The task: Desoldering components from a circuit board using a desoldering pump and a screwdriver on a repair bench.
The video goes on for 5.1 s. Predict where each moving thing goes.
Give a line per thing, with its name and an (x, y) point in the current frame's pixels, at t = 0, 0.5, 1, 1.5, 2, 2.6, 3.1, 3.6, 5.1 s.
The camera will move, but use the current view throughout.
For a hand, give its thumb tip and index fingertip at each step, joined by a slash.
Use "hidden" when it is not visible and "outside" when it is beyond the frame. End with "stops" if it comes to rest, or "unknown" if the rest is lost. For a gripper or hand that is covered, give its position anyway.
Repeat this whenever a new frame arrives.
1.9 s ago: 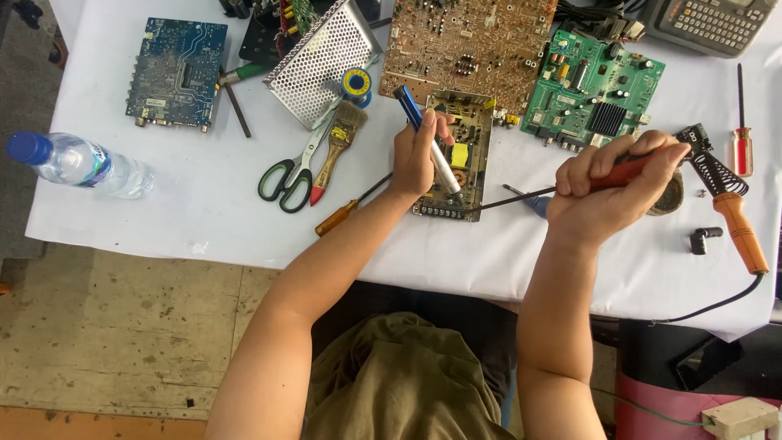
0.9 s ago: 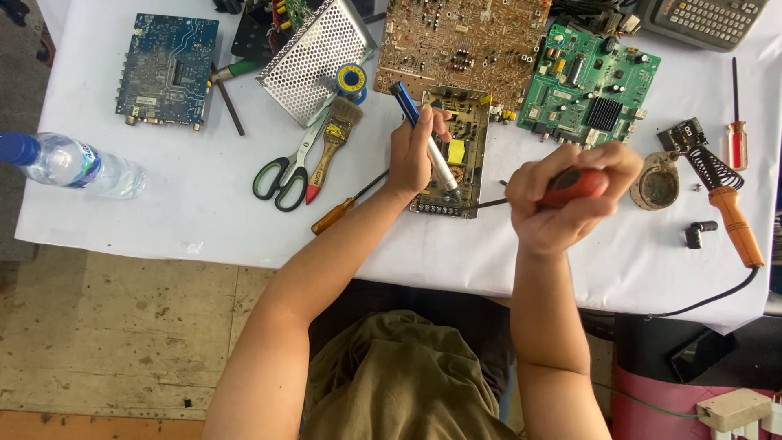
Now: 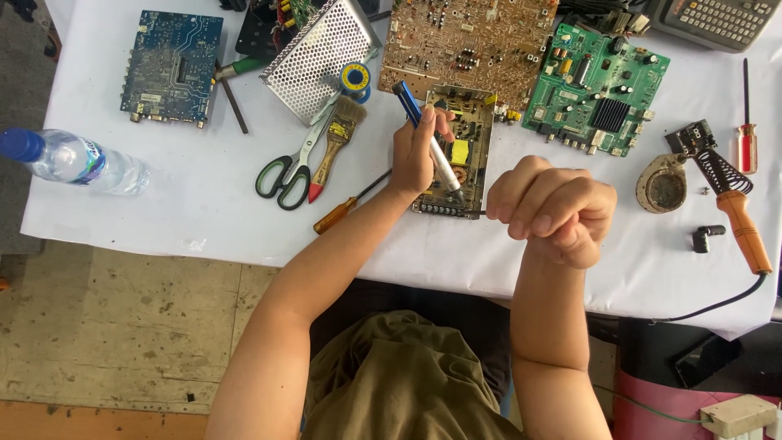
blue and silver desoldering pump: (430, 142) (429, 140) (427, 140) (432, 158) (365, 121) (395, 138) (378, 139) (291, 181) (411, 140)
long red-handled screwdriver: (522, 214) (521, 208) (529, 225) (678, 221) (628, 226) (608, 239) stops
orange-handled screwdriver: (354, 199) (354, 199) (354, 199) (354, 199) (354, 199) (354, 199) (354, 199) (354, 199) (503, 174)
left hand: (426, 111)/(443, 133) (426, 112)/(443, 134) (426, 114)/(443, 134) (440, 142)/(452, 129) (339, 108)/(373, 95) (383, 128)/(411, 118) (362, 130)/(393, 115) (246, 197)/(303, 152) (420, 124)/(421, 144)
right hand: (562, 230)/(536, 233) (544, 229)/(546, 208) (538, 230)/(585, 213) (700, 248)/(713, 279) (632, 255)/(630, 279) (611, 272)/(613, 278) (608, 249)/(624, 251) (328, 245)/(323, 218) (543, 166)/(529, 135)

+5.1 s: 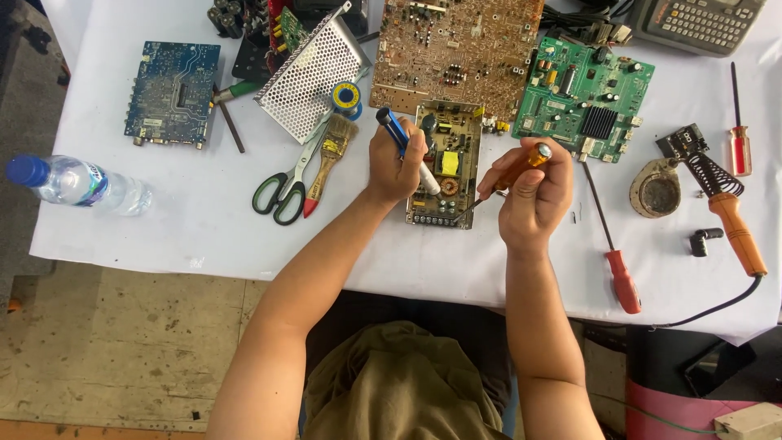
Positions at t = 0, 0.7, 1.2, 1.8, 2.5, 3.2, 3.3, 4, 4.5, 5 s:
blue and silver desoldering pump: (411, 154) (413, 154) (412, 153) (410, 153) (287, 117) (414, 175) (420, 181) (430, 184) (431, 178) (428, 176)
orange-handled screwdriver: (501, 183) (493, 205) (492, 218) (492, 216) (365, 223) (376, 191) stops
stubby blue screwdriver: (532, 210) (532, 210) (532, 210) (532, 210) (532, 210) (532, 210) (528, 210) (504, 210) (485, 199) (485, 191)
left hand: (419, 138)/(421, 157) (422, 137)/(421, 158) (422, 138)/(421, 159) (418, 136)/(418, 157) (265, 99)/(298, 114) (427, 160)/(422, 174) (433, 168)/(431, 181) (451, 180)/(437, 186) (449, 175)/(435, 183) (446, 172)/(436, 182)
right hand: (539, 175)/(524, 145) (520, 213)/(505, 212) (515, 228)/(499, 232) (479, 223)/(507, 206) (370, 272)/(361, 276) (422, 248)/(411, 241) (491, 216)/(490, 201) (490, 221)/(513, 197) (472, 207)/(486, 187) (482, 190)/(492, 173)

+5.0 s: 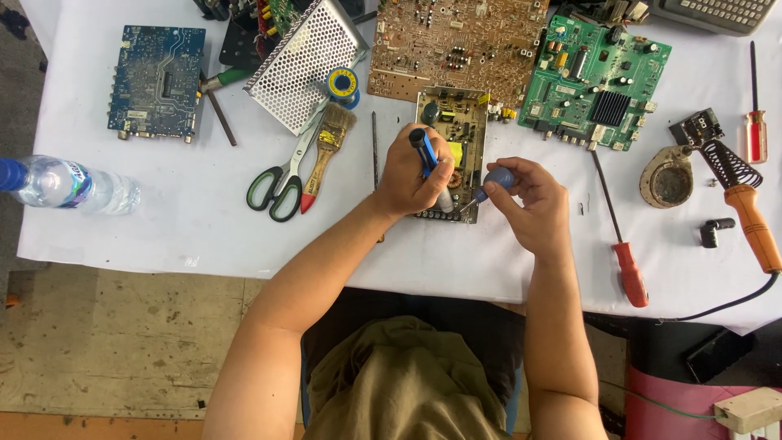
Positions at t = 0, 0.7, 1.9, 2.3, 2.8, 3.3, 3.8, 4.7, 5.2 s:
blue and silver desoldering pump: (433, 171) (427, 167) (426, 165) (428, 165) (430, 164) (425, 159) (427, 160) (421, 156) (421, 157)
stubby blue screwdriver: (492, 186) (488, 198) (480, 214) (471, 221) (473, 214) (465, 211) (469, 212) (459, 217) (464, 217)
left hand: (452, 167)/(440, 176) (447, 160)/(433, 170) (446, 157)/(436, 171) (446, 159)/(437, 170) (448, 157)/(440, 172) (442, 151)/(438, 166) (445, 148)/(434, 165) (437, 146)/(427, 164) (438, 145)/(427, 164)
right hand: (489, 184)/(499, 165) (472, 201)/(486, 186) (477, 224)/(464, 207) (454, 237)/(455, 224) (508, 180)/(489, 228) (466, 192)/(475, 232) (459, 250)/(463, 220) (451, 241)/(461, 216) (459, 242)/(464, 219)

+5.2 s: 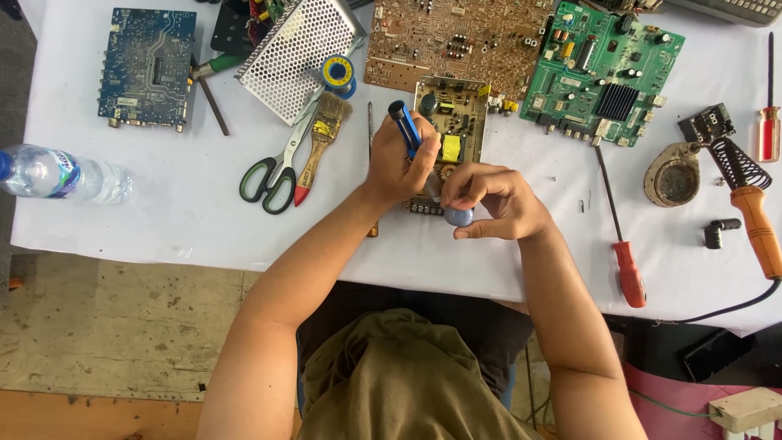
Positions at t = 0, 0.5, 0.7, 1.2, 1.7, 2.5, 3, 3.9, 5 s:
stubby blue screwdriver: (458, 214) (458, 211) (462, 214) (461, 214) (464, 212) (475, 201) (470, 208) (466, 213) (464, 216)
right hand: (453, 239)/(458, 215) (462, 219)/(445, 212) (465, 227)/(452, 218) (460, 229)/(452, 217) (468, 224)/(456, 215) (468, 205)/(462, 202) (470, 202)/(465, 230) (458, 229)/(455, 203) (449, 222)/(454, 205)

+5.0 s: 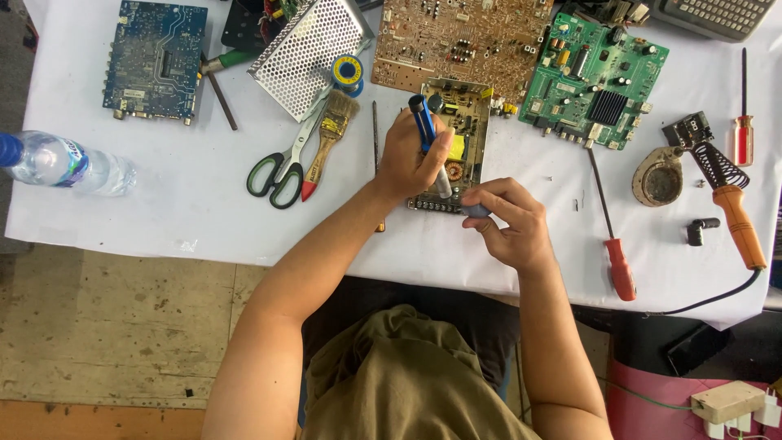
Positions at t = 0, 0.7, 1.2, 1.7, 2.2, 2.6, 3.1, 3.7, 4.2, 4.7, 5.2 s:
left hand: (450, 133)/(440, 153) (447, 142)/(436, 162) (448, 141)/(436, 159) (455, 149)/(444, 165) (459, 153)/(447, 162) (456, 149)/(446, 159) (452, 144)/(441, 156) stops
right hand: (460, 215)/(464, 199) (473, 212)/(483, 190) (466, 206)/(472, 185) (468, 206)/(470, 185) (461, 210)/(457, 194) (459, 211)/(465, 189) (459, 218)/(460, 184) (467, 208)/(482, 182) (458, 211)/(468, 190) (463, 207)/(472, 193) (463, 214)/(468, 200)

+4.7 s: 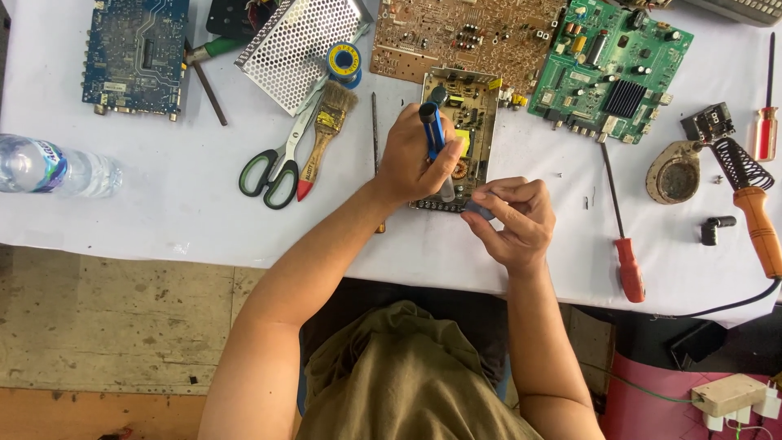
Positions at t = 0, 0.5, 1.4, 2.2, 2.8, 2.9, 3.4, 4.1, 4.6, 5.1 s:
stubby blue screwdriver: (478, 209) (478, 207) (475, 209) (482, 206) (471, 210) (465, 210) (481, 208) (484, 207) (483, 205) (501, 190)
right hand: (468, 210)/(478, 196) (468, 218)/(474, 204) (474, 220)/(478, 208) (482, 214)/(492, 208) (462, 222)/(469, 217) (456, 223)/(462, 220) (475, 223)/(484, 211) (476, 221)/(489, 212) (477, 215)/(482, 197) (508, 197)/(505, 176)

